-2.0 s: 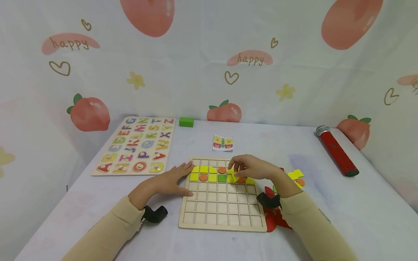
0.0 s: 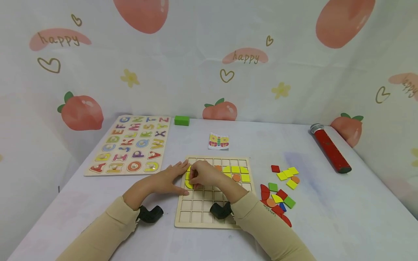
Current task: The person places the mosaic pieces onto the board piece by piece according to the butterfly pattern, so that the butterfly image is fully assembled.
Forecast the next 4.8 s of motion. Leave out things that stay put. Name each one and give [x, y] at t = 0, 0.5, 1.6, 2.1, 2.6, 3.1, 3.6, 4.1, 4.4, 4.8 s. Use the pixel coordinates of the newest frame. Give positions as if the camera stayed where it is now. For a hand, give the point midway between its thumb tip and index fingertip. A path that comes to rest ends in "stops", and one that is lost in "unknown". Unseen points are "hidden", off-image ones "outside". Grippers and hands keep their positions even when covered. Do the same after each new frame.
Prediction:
yellow square tile: [292, 185] [292, 185] [292, 185] [292, 185] [292, 186] [291, 186] [289, 185] [275, 174] [262, 171] [246, 170]
right hand: [187, 184] [188, 183] [270, 169] [286, 181] [290, 187] [290, 189] [288, 185] [273, 174] [261, 171] [245, 168]

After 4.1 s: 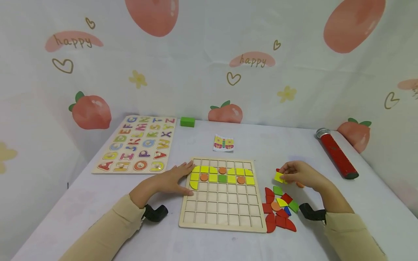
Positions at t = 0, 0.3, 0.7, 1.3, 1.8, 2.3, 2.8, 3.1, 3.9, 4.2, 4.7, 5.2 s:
yellow square tile: [280, 177] [267, 174] [250, 172] [223, 173] [206, 179] [203, 185] stops
right hand: [278, 178] [265, 174] [249, 171] [221, 173] [204, 179] [203, 185] [202, 185] [202, 185] [241, 175] [257, 174] [277, 176] [285, 180]

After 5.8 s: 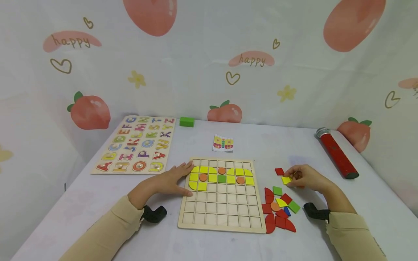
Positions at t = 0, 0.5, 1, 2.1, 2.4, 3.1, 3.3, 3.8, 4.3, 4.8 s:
yellow square tile: [287, 181] [286, 181] [284, 177] [241, 171] [227, 173] [212, 187] stops
right hand: [284, 183] [284, 182] [281, 177] [241, 170] [225, 172] [211, 186] [211, 187] [211, 187] [218, 188] [246, 183]

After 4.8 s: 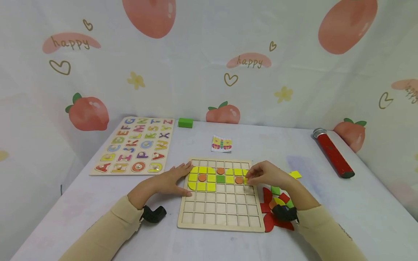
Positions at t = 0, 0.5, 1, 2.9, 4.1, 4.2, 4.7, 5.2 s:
green square tile: [276, 191] [276, 191] [275, 190] [228, 183] [221, 187] stops
right hand: [245, 182] [262, 186] [274, 192] [226, 181] [220, 186] [222, 185] [251, 172] [279, 167]

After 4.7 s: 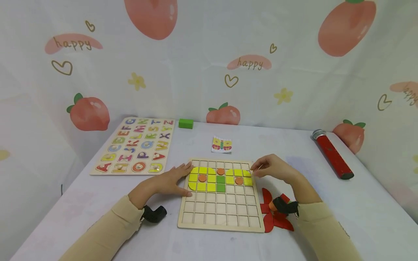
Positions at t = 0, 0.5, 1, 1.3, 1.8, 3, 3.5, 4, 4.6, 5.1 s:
yellow square tile: [296, 175] [296, 175] [295, 176] [295, 176] [295, 175] [268, 168] [247, 171] [230, 185] [230, 188] [230, 189]
right hand: [251, 173] [279, 168] [294, 174] [294, 176] [295, 178] [269, 167] [246, 170] [230, 184] [230, 187] [229, 188]

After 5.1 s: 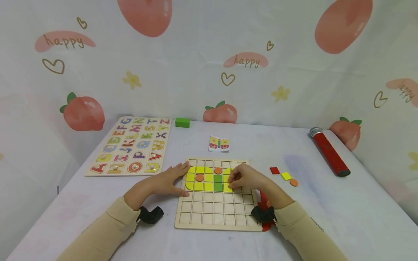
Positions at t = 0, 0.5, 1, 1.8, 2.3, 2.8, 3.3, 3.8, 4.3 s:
yellow square tile: [286, 176] [286, 176] [286, 176] [286, 176] [285, 177] [284, 176] [273, 174] [258, 177] [241, 185]
right hand: [227, 187] [233, 179] [260, 171] [286, 177] [287, 180] [286, 178] [273, 174] [256, 175] [241, 183]

